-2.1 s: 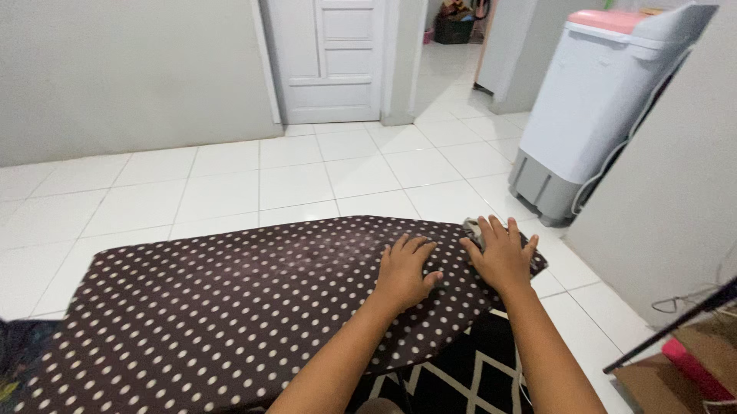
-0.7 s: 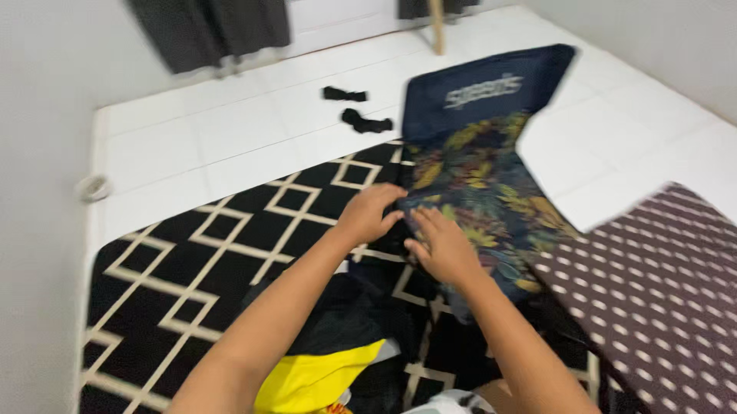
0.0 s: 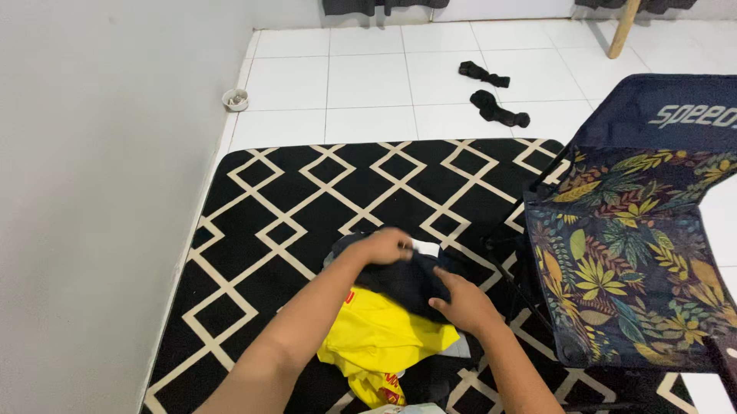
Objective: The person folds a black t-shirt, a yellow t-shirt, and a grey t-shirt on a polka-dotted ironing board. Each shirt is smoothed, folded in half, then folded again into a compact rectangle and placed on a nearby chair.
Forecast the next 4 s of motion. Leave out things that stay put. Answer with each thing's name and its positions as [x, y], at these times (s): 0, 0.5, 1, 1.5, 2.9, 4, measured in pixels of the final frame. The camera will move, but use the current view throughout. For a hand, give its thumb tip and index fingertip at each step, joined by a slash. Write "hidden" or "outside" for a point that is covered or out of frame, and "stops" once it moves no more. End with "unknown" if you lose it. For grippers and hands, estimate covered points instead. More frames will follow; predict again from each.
black t-shirt with PlayStation logo: [403, 279] [679, 202] hidden hidden outside outside
left hand: [409, 258]/[411, 248] [634, 236]/[646, 153] outside outside outside outside
right hand: [432, 304]/[439, 269] [623, 210]/[596, 186] unknown

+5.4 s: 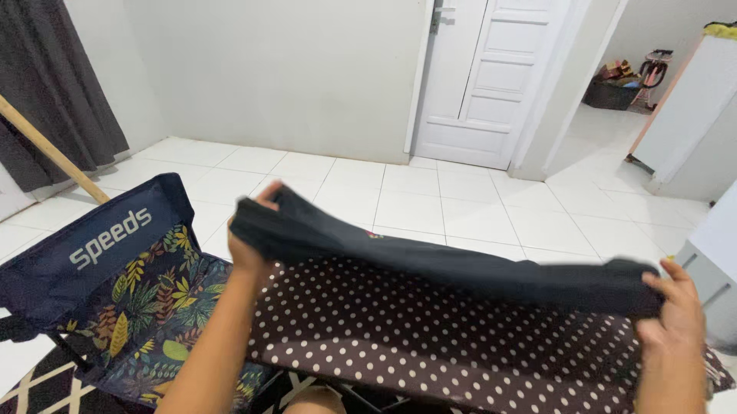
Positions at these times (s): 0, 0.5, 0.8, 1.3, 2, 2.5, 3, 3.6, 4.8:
black t-shirt with PlayStation logo: [443, 262] [438, 300] [436, 301] [435, 307] [422, 307] [410, 301] [410, 298] [410, 299] [421, 299]
left hand: [247, 205]/[276, 190] [279, 277]/[258, 268] [276, 278]/[269, 281] [241, 302]/[254, 284] [270, 263]/[262, 264] [283, 243]/[272, 244] [305, 215]/[305, 209] [292, 215]/[278, 217] [268, 268]/[255, 252]
right hand: [649, 277]/[662, 258] [577, 319]/[616, 341] [590, 319]/[610, 327] [616, 327]/[614, 328] [462, 267]/[470, 249] [439, 251]/[447, 239] [435, 254]/[444, 243] [436, 251]/[446, 239] [567, 310]/[607, 311]

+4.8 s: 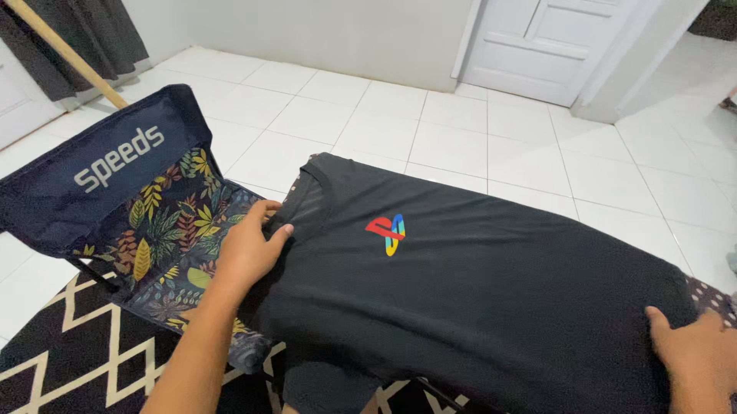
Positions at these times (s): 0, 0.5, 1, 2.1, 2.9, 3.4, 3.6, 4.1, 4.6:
black t-shirt with PlayStation logo: [472, 282] [467, 291] [464, 287] [466, 280] [453, 267] [446, 260] [444, 257] stops
left hand: [290, 228]/[276, 206] [301, 235]/[288, 220] [297, 234]/[289, 220] [319, 160]/[317, 157] [308, 167]/[301, 161] [304, 166]/[311, 163] [304, 158]/[311, 153] [308, 155]/[312, 144] [308, 141]/[307, 138]
right hand: [652, 313]/[712, 323] [673, 317]/[714, 347] [686, 344]/[707, 365] [496, 215]/[494, 211] [491, 226]/[493, 221] [493, 222]/[494, 225] [506, 216]/[507, 215] [533, 212]/[533, 211] [537, 207]/[534, 206]

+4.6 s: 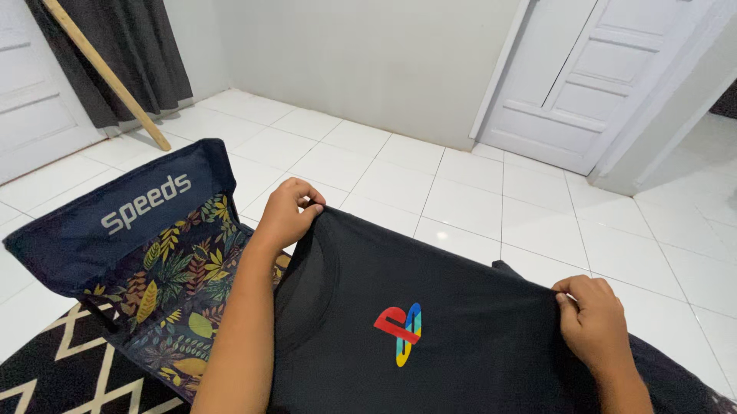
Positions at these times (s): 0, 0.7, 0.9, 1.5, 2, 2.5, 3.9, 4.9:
black t-shirt with PlayStation logo: [461, 339] [466, 347] [473, 337] [558, 182] [511, 248] [497, 317] [442, 331] [479, 340]
left hand: [321, 207]/[320, 204] [309, 195]/[310, 191] [341, 179]/[341, 181] [395, 42]/[404, 44] [356, 127]/[361, 131] [294, 254]/[300, 251] outside/[542, 370] [529, 412]/[530, 369]
right hand: [561, 294]/[557, 293] [617, 307]/[618, 304] [644, 282]/[637, 279] outside [690, 267]/[681, 266] outside outside/[711, 395] outside

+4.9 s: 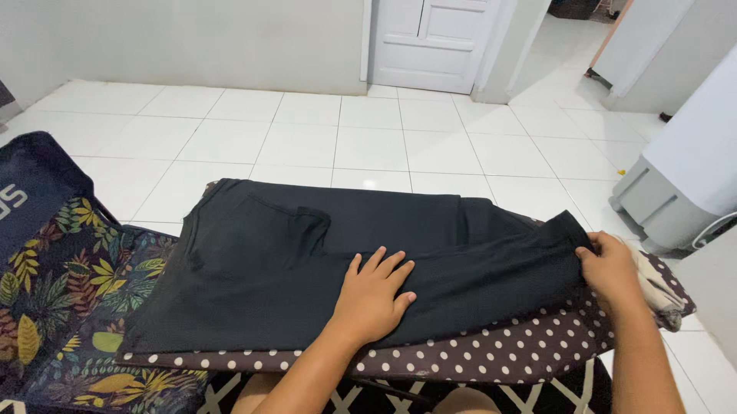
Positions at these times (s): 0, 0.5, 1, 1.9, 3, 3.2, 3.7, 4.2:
black t-shirt with PlayStation logo: [374, 259] [372, 267] [351, 262] [356, 269] [369, 270] stops
right hand: [580, 251]/[585, 243] [551, 236]/[554, 233] [508, 198]/[506, 204] [548, 272]/[577, 272] [571, 250]/[572, 252] [555, 246]/[561, 245] [582, 302]/[581, 304] [592, 309]/[597, 308]

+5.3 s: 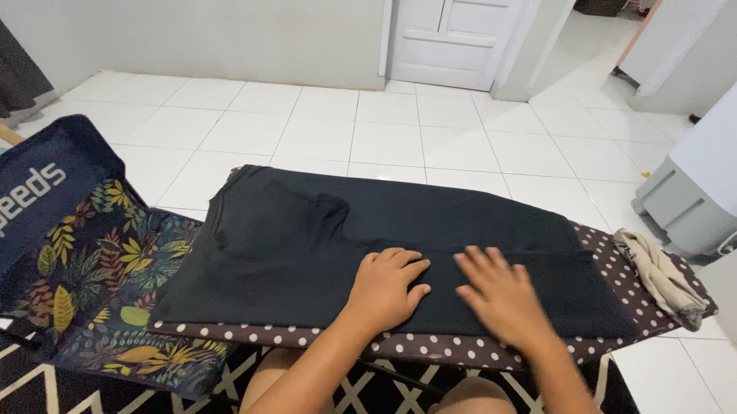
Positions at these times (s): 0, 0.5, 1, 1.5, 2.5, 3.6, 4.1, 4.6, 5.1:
black t-shirt with PlayStation logo: [386, 253] [381, 253] [388, 253] [371, 254] [355, 260] [396, 255] [404, 255] [380, 224] [387, 255]
left hand: [426, 289]/[426, 263] [425, 288]/[422, 258] [255, 305]/[239, 262] [193, 286]/[183, 284] [203, 291]/[186, 284] [265, 166]/[256, 168] [272, 182]/[267, 182] [242, 139]/[244, 118] [242, 231]/[245, 205]
right hand: [462, 289]/[464, 255] [455, 260]/[467, 230] [405, 277]/[412, 245] [303, 187]/[316, 188] [317, 198]/[314, 178] [429, 192]/[435, 209] [438, 221]/[441, 230] [507, 185]/[510, 181] [490, 264]/[482, 254]

